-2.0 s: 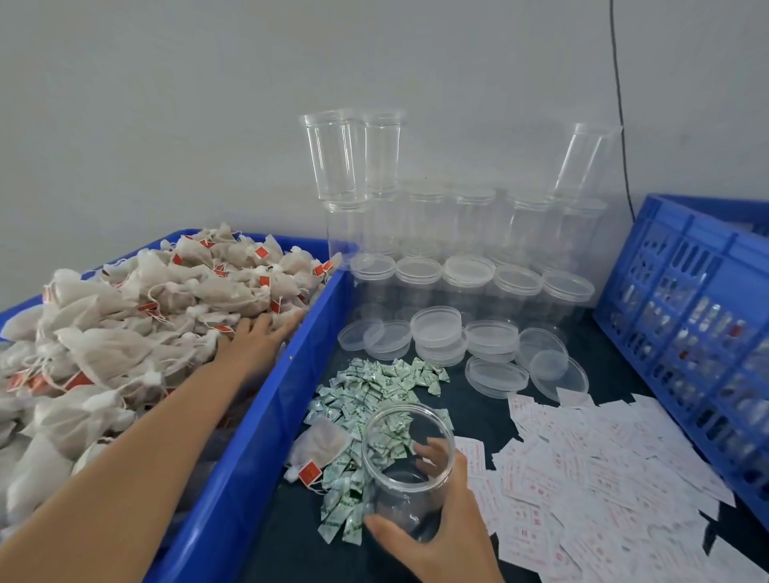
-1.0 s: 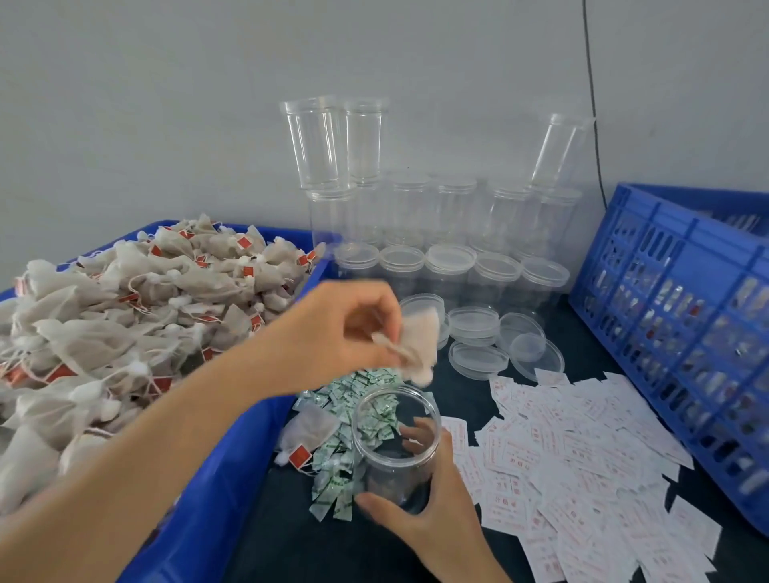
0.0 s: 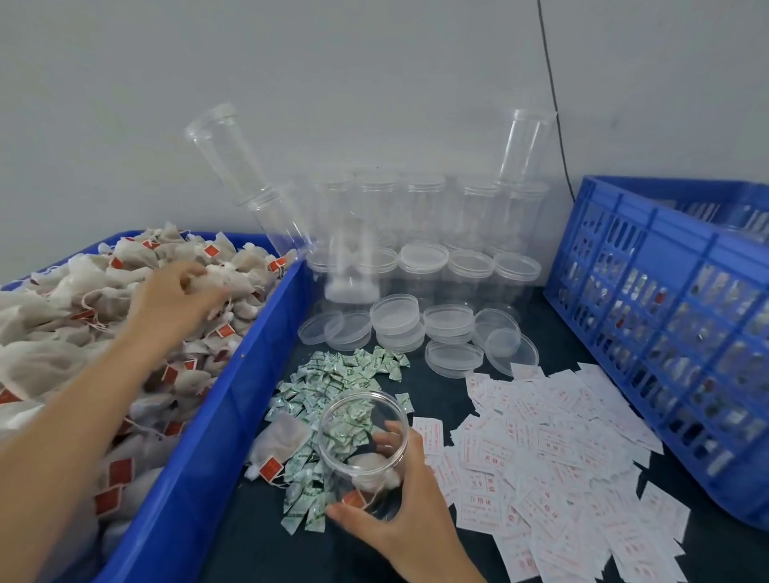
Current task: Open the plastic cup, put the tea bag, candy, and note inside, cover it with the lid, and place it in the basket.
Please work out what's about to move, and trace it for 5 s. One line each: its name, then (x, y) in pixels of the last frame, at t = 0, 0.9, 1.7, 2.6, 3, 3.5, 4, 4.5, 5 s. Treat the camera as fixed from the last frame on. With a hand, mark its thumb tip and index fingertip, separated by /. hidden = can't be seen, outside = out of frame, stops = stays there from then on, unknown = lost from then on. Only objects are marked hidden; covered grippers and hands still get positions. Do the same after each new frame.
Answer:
white tea bag with red tag: (223, 284) (382, 453) (382, 453) (382, 453) (382, 453) (382, 453) hidden hidden hidden
white tea bag with red tag: hidden hidden (236, 306) (370, 497) stops
white tea bag with red tag: hidden hidden hidden hidden hidden (354, 384) (358, 458) (358, 458) hidden
white tea bag with red tag: hidden hidden hidden hidden hidden hidden hidden (254, 334) (306, 389)
left hand: (235, 285)/(214, 270) (203, 351)/(211, 336) (261, 313)/(222, 310) (177, 379)/(183, 363) (183, 364)/(184, 351) (356, 391)/(354, 358) (153, 418)/(167, 381) (279, 344)/(282, 335) (397, 466)/(356, 356)

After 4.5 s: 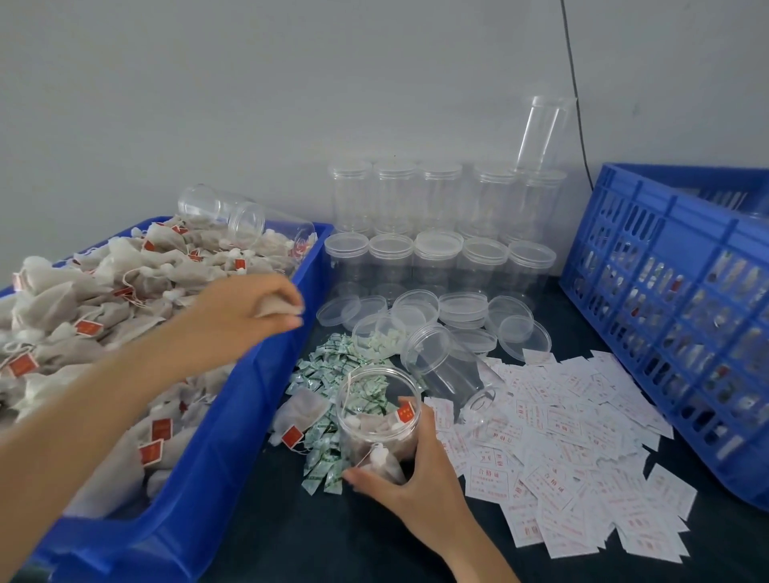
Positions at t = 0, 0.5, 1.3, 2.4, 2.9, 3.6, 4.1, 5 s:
clear plastic cup: (379, 424) (380, 425) (355, 430) (409, 450) (411, 450) (411, 450) (410, 451) (521, 331)
white tea bag with red tag: (279, 308) (326, 359) (410, 449) (410, 449) (410, 449) (410, 449) (410, 449) hidden
small green candy packet: hidden hidden hidden (414, 374) (445, 388) hidden hidden hidden
white paper note with red print: hidden hidden hidden hidden hidden (460, 550) (450, 415) (501, 331)
left hand: (301, 318)/(304, 310) (409, 426)/(373, 329) (394, 443)/(377, 421) (448, 476)/(395, 381) (448, 481)/(400, 384) (446, 485)/(400, 385) (450, 479)/(404, 384) (569, 363)/(500, 275)
right hand: (342, 485)/(392, 396) (341, 477)/(388, 399) (365, 403)/(358, 394) (413, 372)/(420, 371) (454, 395)/(449, 388) outside/(453, 550) (467, 419)/(454, 404) (501, 347)/(502, 266)

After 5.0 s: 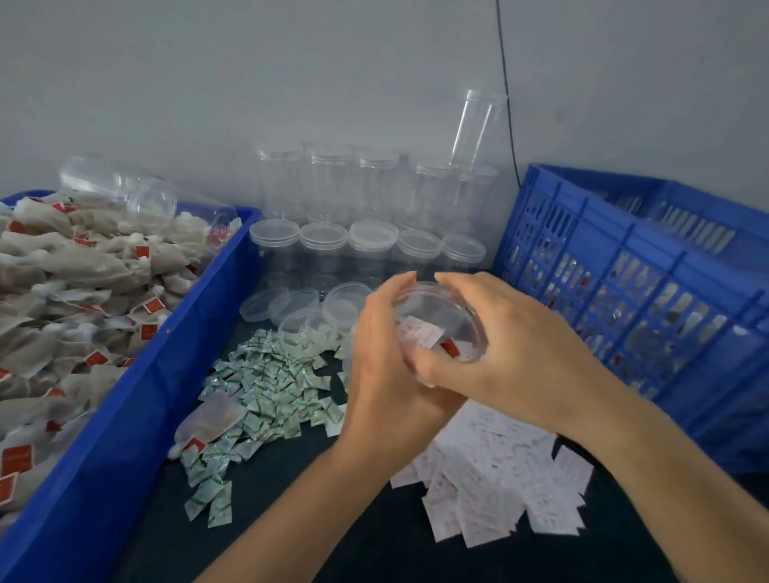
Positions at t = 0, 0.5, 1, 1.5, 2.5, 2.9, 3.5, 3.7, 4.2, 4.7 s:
clear plastic cup: (435, 337) (768, 157) (741, 203) (678, 244) (696, 221) hidden hidden hidden hidden hidden
clear plastic cup: (383, 350) (383, 350) (383, 350) (383, 350) (383, 350) (383, 350) (385, 355) (382, 346) (327, 478) (320, 451)
translucent round lid: (354, 345) (354, 345) (354, 345) (354, 345) (354, 345) (354, 345) (355, 344) (359, 325) (326, 425) (306, 420)
left hand: (482, 365)/(420, 275) (743, 180)/(683, 118) (662, 216)/(668, 212) (648, 224)/(657, 223) (597, 192)/(606, 196) (388, 266)/(388, 258) (355, 322)/(358, 331) (353, 313)/(353, 300) (357, 501)/(336, 410) (353, 462)/(326, 397)
right hand: (414, 355)/(423, 265) outside/(748, 71) (715, 180)/(763, 170) (662, 227)/(692, 239) (638, 155)/(636, 146) (436, 269)/(438, 249) (345, 369)/(372, 335) (346, 359)/(372, 292) (306, 522)/(354, 369) (251, 410)/(356, 401)

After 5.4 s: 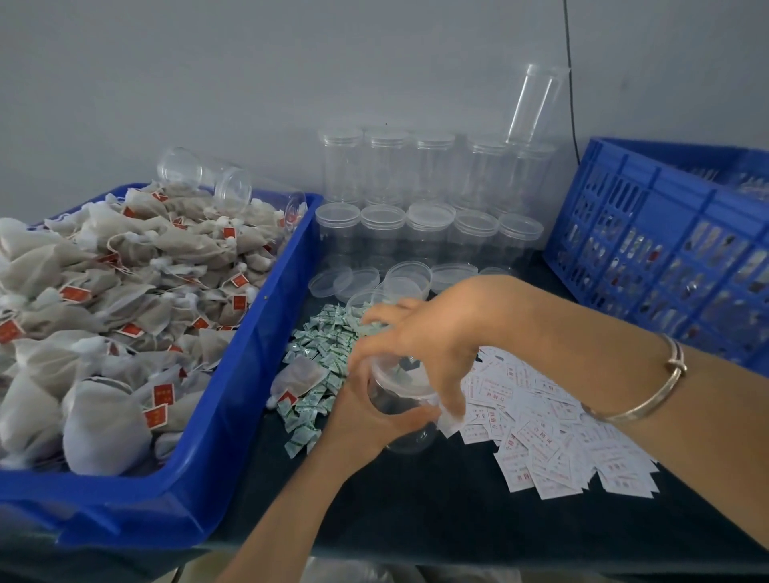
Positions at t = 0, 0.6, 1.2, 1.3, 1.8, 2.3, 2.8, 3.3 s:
clear plastic cup: (406, 406) (410, 395) (413, 389) (415, 391) (415, 389) (416, 413) (385, 402) (384, 400)
translucent round lid: (405, 370) (401, 315) (365, 303) (364, 297) (367, 290) stops
left hand: (439, 415)/(404, 356) (438, 418)/(404, 349) (443, 410)/(396, 340) (437, 410)/(398, 341) (443, 421)/(402, 343) (423, 461)/(349, 318) (229, 331)/(220, 276) (226, 260)/(235, 252)
right hand: (449, 416)/(351, 358) (417, 365)/(352, 304) (351, 324)/(378, 311) (347, 318)/(373, 302) (357, 294)/(374, 277) (435, 382)/(433, 352) (348, 471)/(400, 354) (349, 464)/(400, 357)

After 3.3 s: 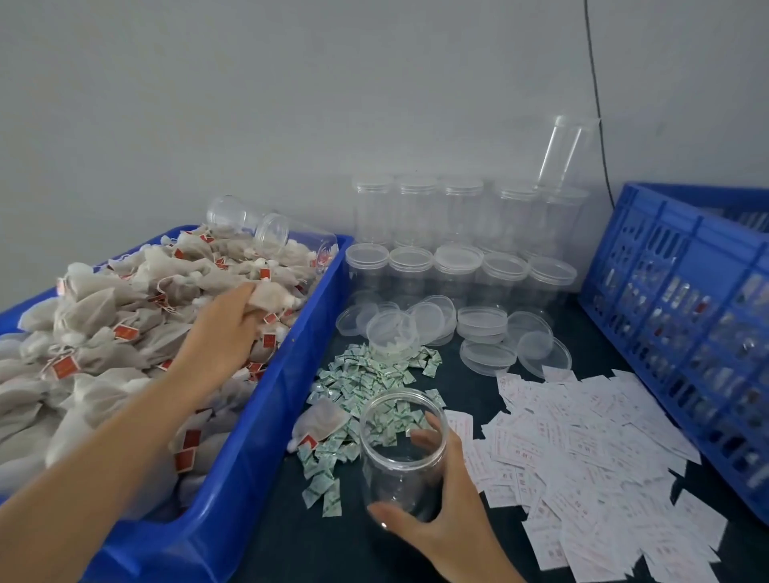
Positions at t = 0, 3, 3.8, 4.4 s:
white tea bag with red tag: (273, 297) (405, 481) stops
tangled pair of white tea bags: hidden hidden (391, 357) (430, 368)
left hand: (259, 304)/(268, 296) (207, 413)/(221, 398) (387, 332)/(399, 330) (423, 317)/(430, 316)

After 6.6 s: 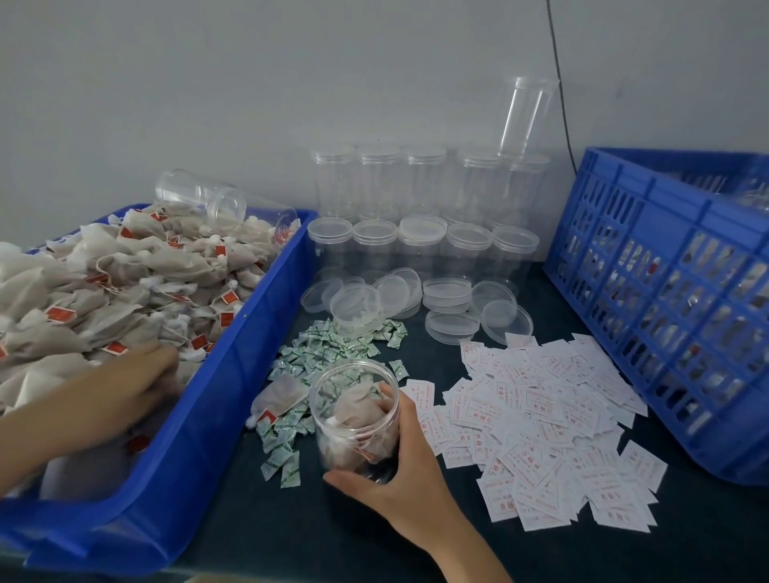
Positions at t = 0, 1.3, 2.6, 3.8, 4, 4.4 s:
small green candy packet: hidden hidden (369, 338) (352, 426) stops
white paper note with red print: hidden hidden hidden (465, 351) (460, 353) (355, 392)
left hand: (156, 467)/(170, 383) (376, 393)/(371, 338) (405, 437)/(343, 351) stops
right hand: (323, 480)/(376, 381) (323, 481)/(373, 381) (371, 348)/(374, 343) (438, 368)/(432, 372) (448, 359)/(446, 347) (347, 384)/(363, 383)

